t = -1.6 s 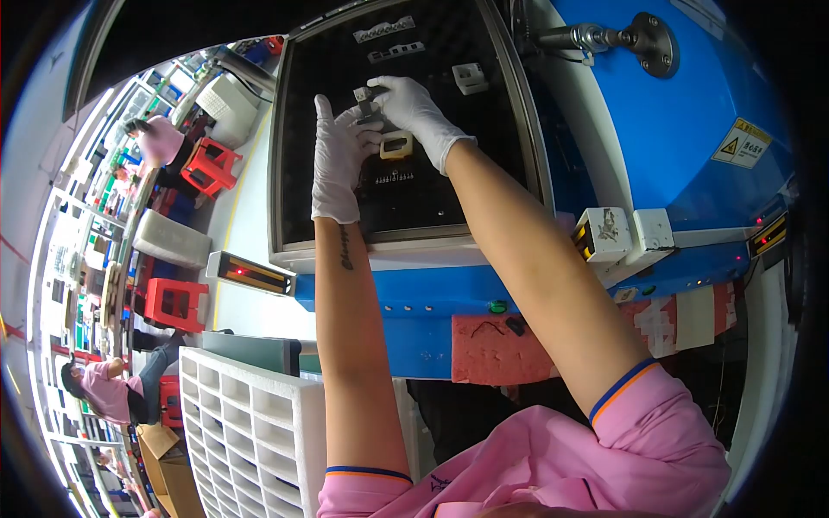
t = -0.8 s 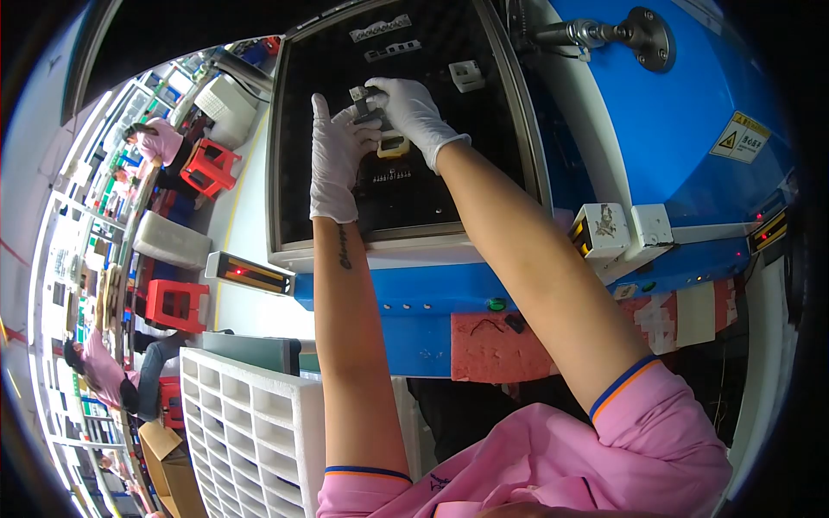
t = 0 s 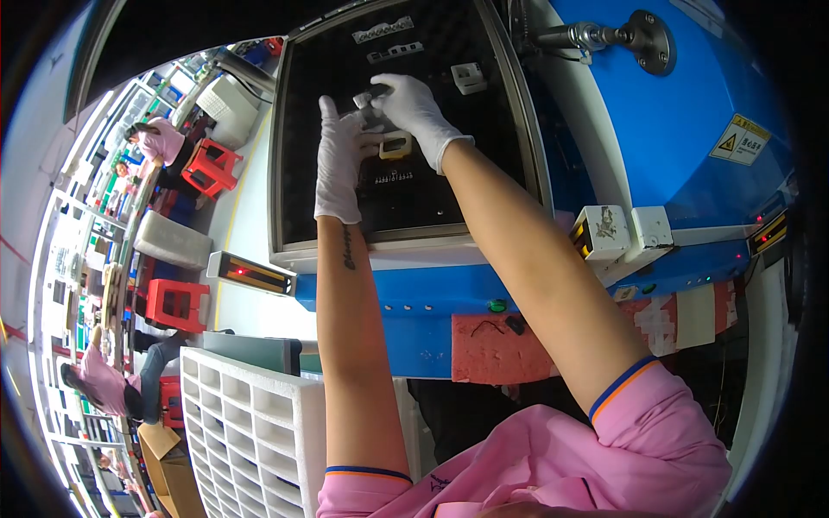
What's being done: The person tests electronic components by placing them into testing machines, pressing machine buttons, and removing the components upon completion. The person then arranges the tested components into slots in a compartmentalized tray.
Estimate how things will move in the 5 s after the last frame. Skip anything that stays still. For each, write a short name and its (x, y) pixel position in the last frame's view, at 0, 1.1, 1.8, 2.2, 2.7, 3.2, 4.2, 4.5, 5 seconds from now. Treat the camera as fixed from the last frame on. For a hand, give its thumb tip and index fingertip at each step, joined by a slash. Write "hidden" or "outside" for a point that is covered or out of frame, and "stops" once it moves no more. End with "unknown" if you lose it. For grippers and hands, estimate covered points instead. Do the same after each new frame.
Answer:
small grey and black electronic component: (367, 106) (389, 95) (409, 100) (409, 100) hidden hidden hidden hidden hidden
small grey and black electronic component: hidden hidden hidden (742, 174) (742, 174) (695, 101) (700, 101) stops
left hand: (326, 97)/(376, 111) (357, 119)/(350, 118) (368, 316)/(328, 314) (381, 319)/(349, 309) (516, 338)/(527, 325) (586, 349)/(604, 339) (683, 111)/(676, 111) (686, 107)/(678, 107) (688, 104)/(685, 106)
right hand: (373, 95)/(374, 81) (384, 100)/(388, 86) (497, 311)/(469, 298) (501, 307)/(475, 300) (692, 288)/(680, 271) (686, 85)/(679, 78) (684, 87)/(674, 92) (685, 95)/(673, 86) (683, 98)/(672, 82)

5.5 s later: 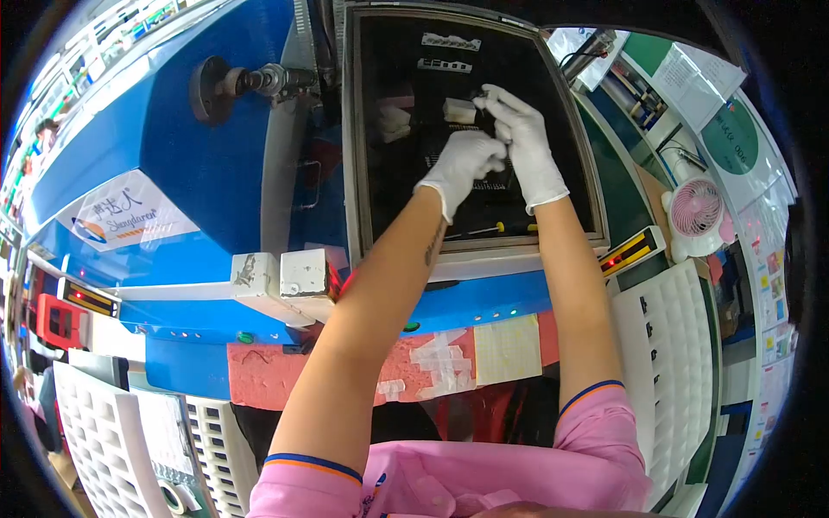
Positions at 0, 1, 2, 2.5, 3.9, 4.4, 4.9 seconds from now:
left hand: (492, 145)/(491, 146) (448, 133)/(442, 126) (481, 128)/(482, 127) (486, 129)/(484, 132) (489, 123)/(481, 139) (469, 83)/(488, 114) (469, 81)/(489, 114)

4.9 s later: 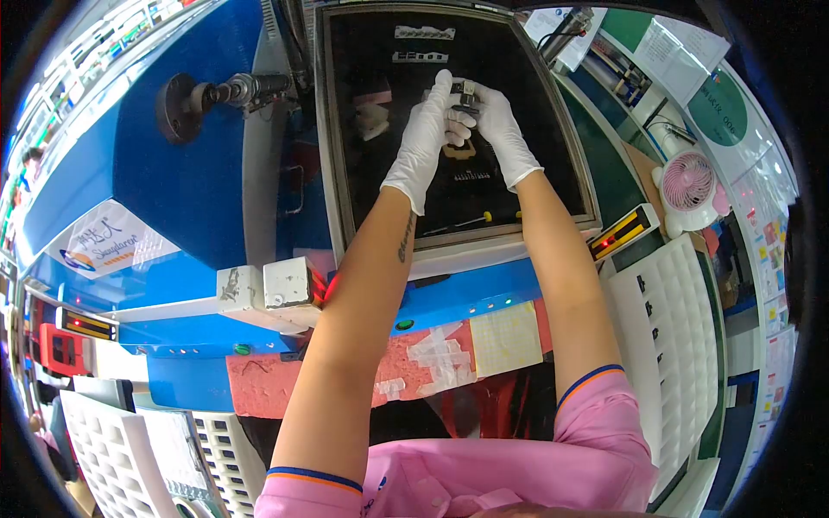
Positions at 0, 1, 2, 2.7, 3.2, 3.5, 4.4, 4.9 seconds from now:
left hand: (442, 71)/(467, 103) (440, 81)/(455, 117) (449, 94)/(441, 107) (432, 380)/(422, 345) (358, 502)/(356, 471) unknown
right hand: (468, 102)/(454, 82) (466, 92)/(454, 79) (459, 106)/(459, 91) (528, 298)/(568, 277) (517, 316)/(545, 289) (429, 350)/(440, 319) (352, 389)/(342, 371) (343, 378)/(339, 359)

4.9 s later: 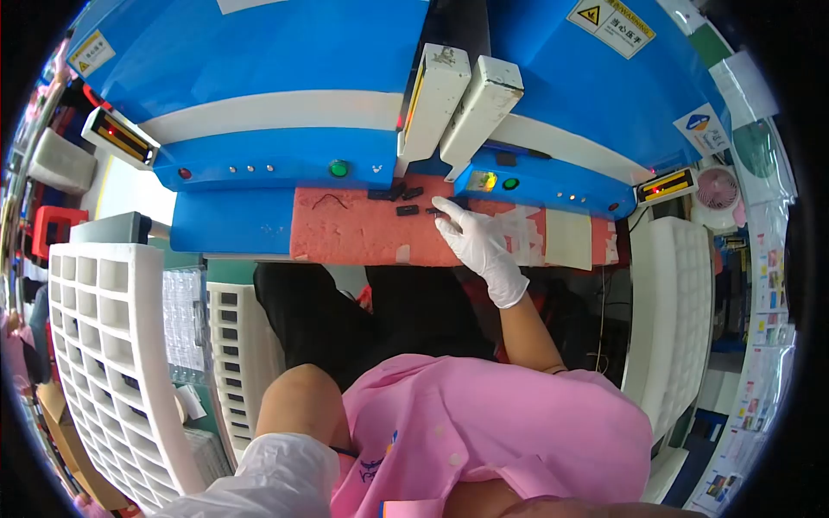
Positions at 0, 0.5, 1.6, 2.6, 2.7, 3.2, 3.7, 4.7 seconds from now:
right hand: (442, 221)/(441, 202) (359, 210)/(354, 196) outside outside outside outside outside outside

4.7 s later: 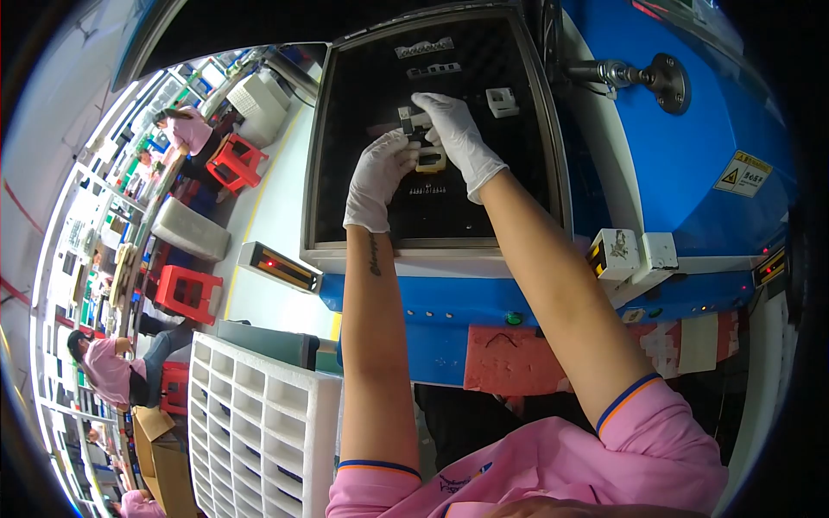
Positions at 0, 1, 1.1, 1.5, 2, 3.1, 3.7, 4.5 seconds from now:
small grey and black electronic component: (407, 120) (409, 123) (409, 122) (407, 118) (408, 119) (410, 117) (429, 127) hidden
left hand: (399, 133)/(408, 133) (388, 117)/(416, 139) (376, 113)/(415, 134) (360, 112)/(416, 127) (351, 114)/(415, 129) (358, 112)/(417, 127) (353, 120)/(385, 135) (377, 279)/(337, 278)
right hand: (411, 108)/(411, 104) (413, 115)/(407, 107) (412, 115)/(406, 104) (411, 116)/(411, 100) (414, 116)/(415, 102) (415, 112)/(417, 98) (418, 121)/(415, 112) (407, 133)/(405, 116)

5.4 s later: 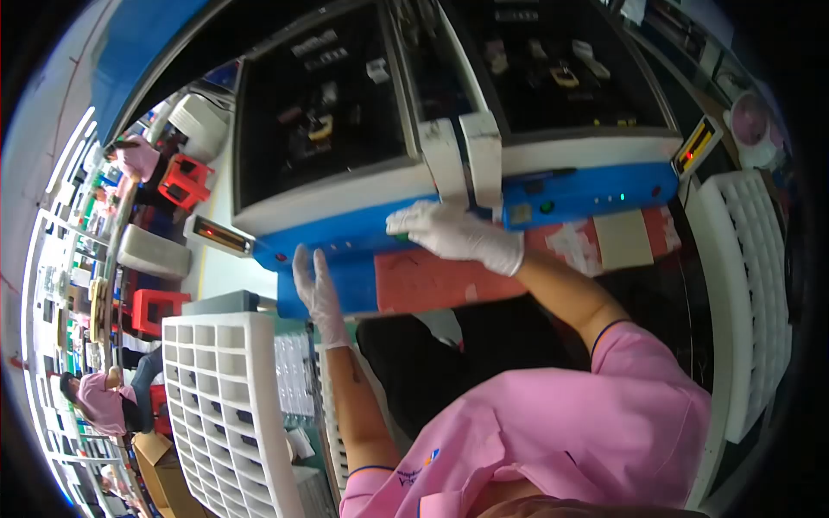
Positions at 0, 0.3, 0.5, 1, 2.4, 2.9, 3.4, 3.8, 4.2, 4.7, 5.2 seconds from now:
small black plug-in piece: hidden (468, 254) (473, 252) (571, 191) hidden hidden hidden hidden hidden hidden hidden
left hand: (318, 253)/(303, 249) (455, 269)/(452, 254) (471, 263)/(470, 249) (579, 181)/(587, 166) (567, 54)/(565, 53) (575, 65)/(575, 66) (530, 56)/(526, 56) (532, 76)/(525, 71) (545, 44)/(542, 46) (565, 57)/(560, 56) (562, 55)/(560, 54)
right hand: (415, 234)/(395, 228) (539, 190)/(522, 177) (584, 113)/(567, 104) (562, 36)/(559, 33) (560, 43)/(553, 33) (562, 38)/(555, 29) (560, 42)/(553, 34) stops

